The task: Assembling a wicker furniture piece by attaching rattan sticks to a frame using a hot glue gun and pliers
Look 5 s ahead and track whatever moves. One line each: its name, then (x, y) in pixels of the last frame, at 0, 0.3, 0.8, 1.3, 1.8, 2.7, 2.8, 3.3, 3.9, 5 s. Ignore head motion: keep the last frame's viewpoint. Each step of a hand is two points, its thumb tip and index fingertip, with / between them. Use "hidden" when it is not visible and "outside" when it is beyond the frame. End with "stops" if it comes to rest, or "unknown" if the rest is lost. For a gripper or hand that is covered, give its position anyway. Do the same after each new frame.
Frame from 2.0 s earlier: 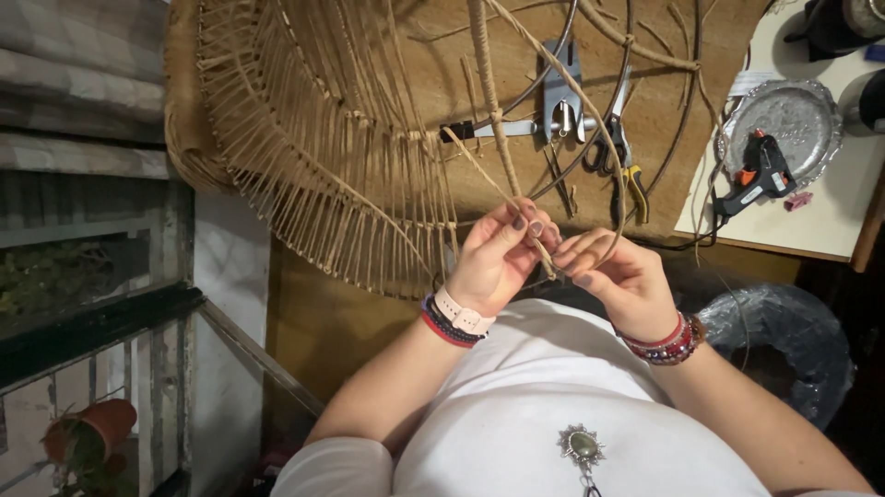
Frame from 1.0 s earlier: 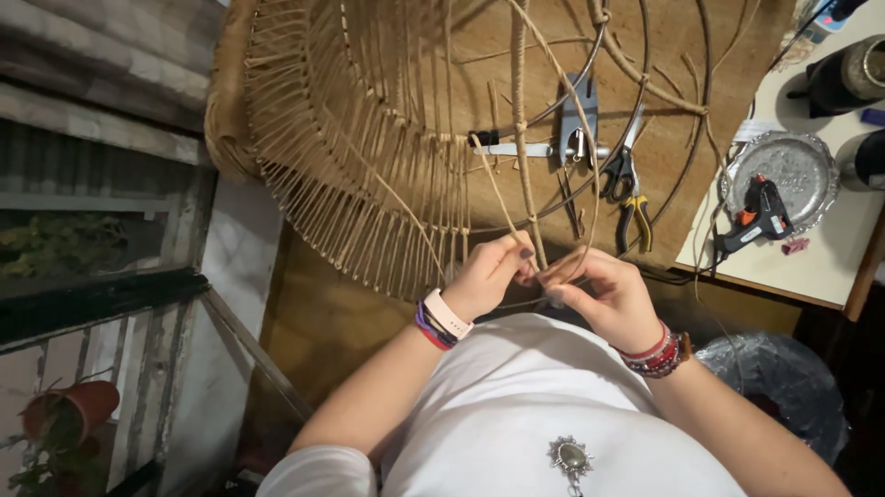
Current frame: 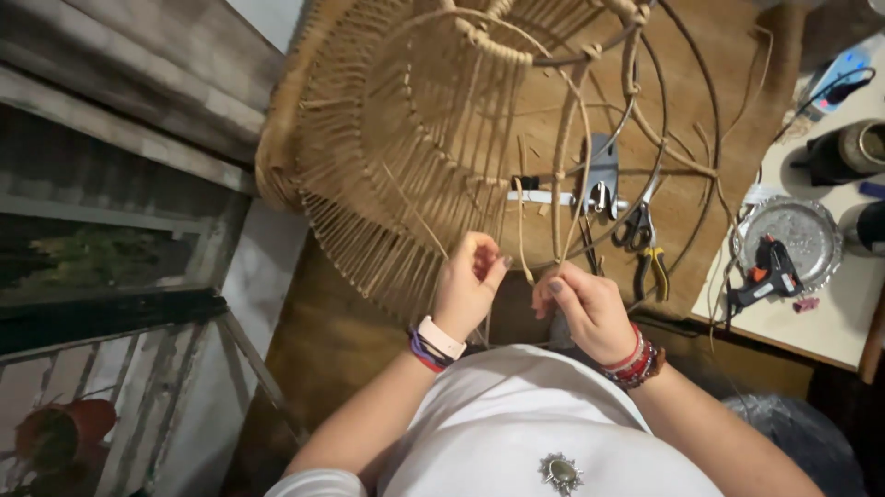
black binder clip: (526, 184) (526, 184) (526, 184) (523, 190) (540, 226) (609, 136) (617, 136) stops
long tan rattan weaving strand: (560, 76) (531, 29) outside (481, 11) outside outside outside (377, 61) (479, 298) (557, 26)
left hand: (497, 260)/(496, 253) (489, 233)/(492, 229) (542, 46)/(526, 48) (552, 51)/(556, 42) (530, 24)/(537, 33) (533, 19)/(541, 44) (539, 17)/(542, 44) (541, 23)/(535, 39) (505, 266)/(510, 269) (565, 29)/(548, 63)
right hand: (550, 276)/(540, 303) (533, 177)/(530, 211) (545, 92)/(537, 95) (535, 213)/(530, 202) (545, 237)/(537, 239) (629, 135)/(634, 124) (634, 128)/(643, 105) (547, 130)/(542, 112) (588, 120)/(575, 122) (547, 6)/(542, 7)

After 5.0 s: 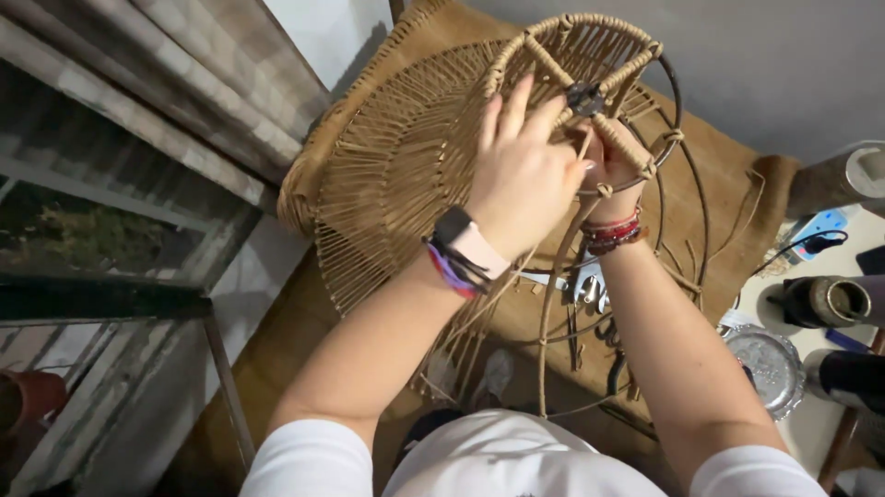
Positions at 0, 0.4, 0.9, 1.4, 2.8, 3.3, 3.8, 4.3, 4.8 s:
long tan rattan weaving strand: (581, 149) (575, 190) (572, 244) (504, 327) (524, 296) (516, 351) (522, 320) (550, 240) (589, 224)
left hand: (586, 160)/(568, 180) (562, 256)/(562, 279) (513, 353)/(500, 356) (512, 352)/(515, 352) (503, 315)/(519, 333) (514, 314)/(529, 340) (514, 323)/(521, 334) (499, 328)/(491, 349) (518, 328)/(496, 323)
right hand: (575, 128)/(571, 126) (581, 214)/(578, 218) (600, 264)/(554, 267) (510, 382)/(511, 353) (566, 188)/(535, 231) (510, 406)/(515, 415) (512, 333)/(515, 345) (482, 271)/(488, 269) (538, 273)/(553, 281)

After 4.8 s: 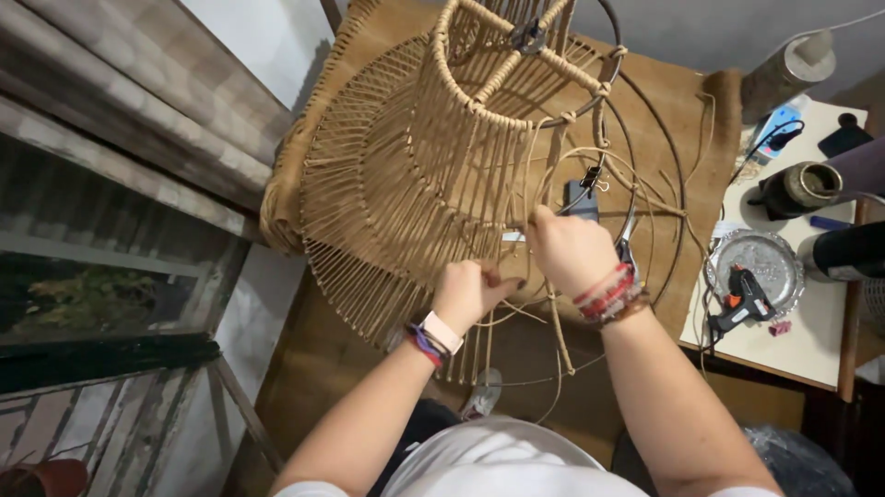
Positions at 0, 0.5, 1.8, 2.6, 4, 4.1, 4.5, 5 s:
long tan rattan weaving strand: (560, 166) (525, 186) (537, 215) (539, 140) (571, 192) (528, 308) (540, 334) (546, 354)
left hand: (520, 283)/(499, 285) (517, 302)/(494, 297) (509, 227)/(531, 217) (522, 298)/(541, 311) (527, 379)/(533, 380) (539, 346)/(573, 323) (540, 359)/(562, 345) (541, 320)/(567, 305)
right hand: (525, 224)/(541, 229) (516, 167)/(515, 175) (537, 295)/(524, 304) (625, 147)/(597, 172) (588, 291)/(556, 293) (569, 340)/(567, 362) (594, 375)/(581, 391) (567, 396)/(569, 402)

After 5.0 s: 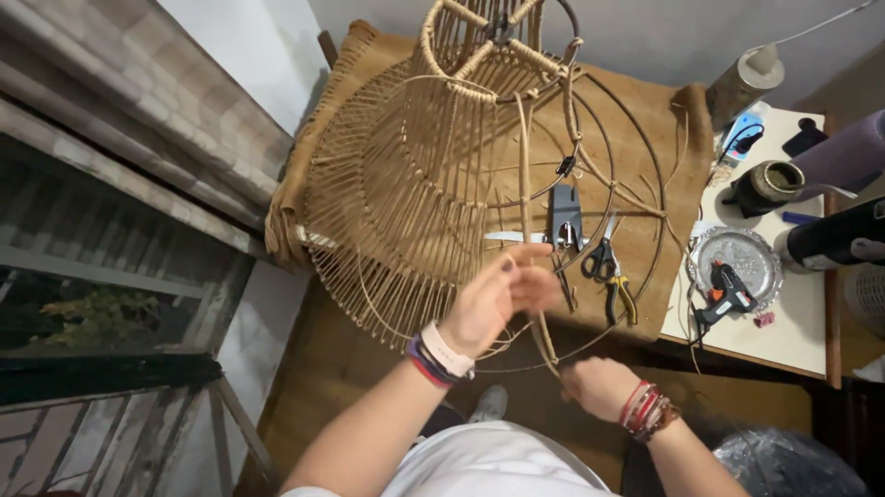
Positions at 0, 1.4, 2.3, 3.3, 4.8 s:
long tan rattan weaving strand: (539, 338) (499, 303) (488, 347) (475, 152) (490, 225)
left hand: (529, 288)/(552, 272) (506, 382)/(511, 381) (490, 331)/(502, 319) (502, 19)/(530, 38) (485, 278)/(487, 263)
right hand: (561, 378)/(563, 385) (567, 299)/(532, 290) (548, 310)/(531, 311) (512, 116)/(522, 108) (496, 217)/(502, 199)

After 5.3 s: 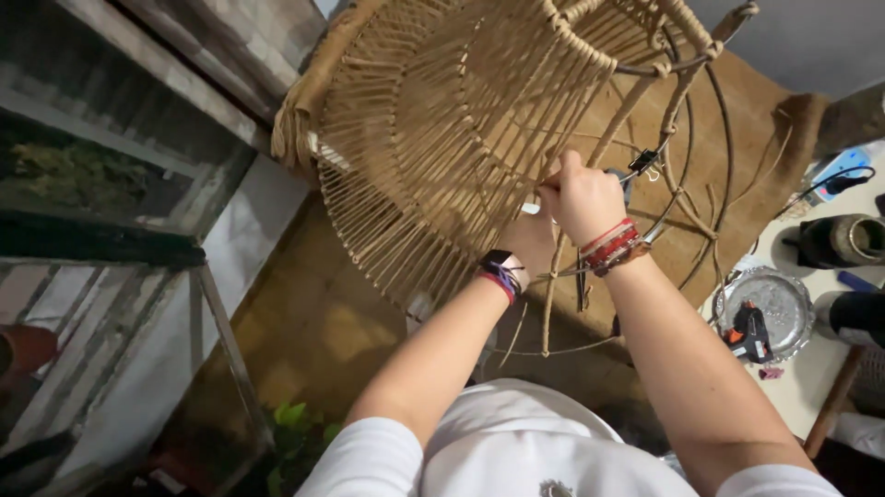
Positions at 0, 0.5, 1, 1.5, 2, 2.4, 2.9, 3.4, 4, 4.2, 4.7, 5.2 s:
long tan rattan weaving strand: (542, 193) (535, 233) (553, 213) (501, 347) (525, 309) (520, 251) (531, 307) (511, 281) (522, 321) (531, 299) (520, 283) (531, 288)
left hand: (548, 230)/(546, 222) (521, 275)/(533, 240) (542, 197)/(557, 205) (509, 276)/(511, 313) (513, 299)/(522, 303) (513, 288)/(502, 292) (506, 288)/(521, 304) (494, 280)/(481, 303) (495, 289)/(480, 309) (501, 297)/(482, 310) (510, 319)/(493, 310) (517, 304)/(501, 327)
right hand: (546, 192)/(566, 172) (579, 181)/(590, 177) (629, 219)/(609, 200) (508, 380)/(511, 385) (554, 326)/(536, 322) (576, 177)/(560, 185) (509, 341)/(504, 339) (526, 289)/(519, 284) (558, 287)/(542, 307) (551, 287)/(549, 296) (555, 202)/(552, 211) (528, 356)/(527, 361)

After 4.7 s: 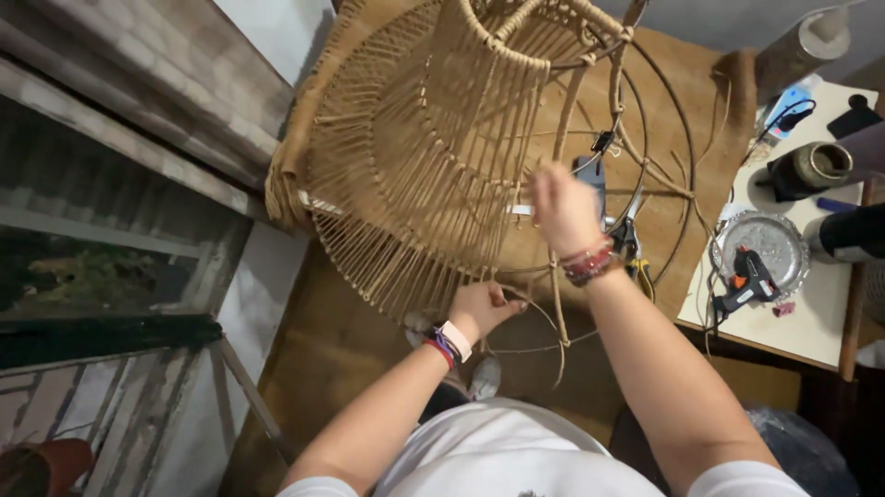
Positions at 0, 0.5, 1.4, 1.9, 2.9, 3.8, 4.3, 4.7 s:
long tan rattan weaving strand: (519, 269) (531, 272) (530, 303) (538, 286) (524, 347) stops
left hand: (518, 306)/(501, 302) (521, 290)/(511, 314) (515, 288)/(525, 296) (521, 300)/(511, 308) (512, 306)/(519, 333) (509, 302)/(522, 326) (516, 304)/(515, 326) (511, 302)/(513, 328)
right hand: (530, 186)/(530, 195) (544, 337)/(545, 342) (568, 317)/(566, 326) (580, 206)/(559, 208) (539, 357)/(538, 360) (542, 365)/(542, 373) (546, 361)/(548, 373) (536, 361)/(542, 364)

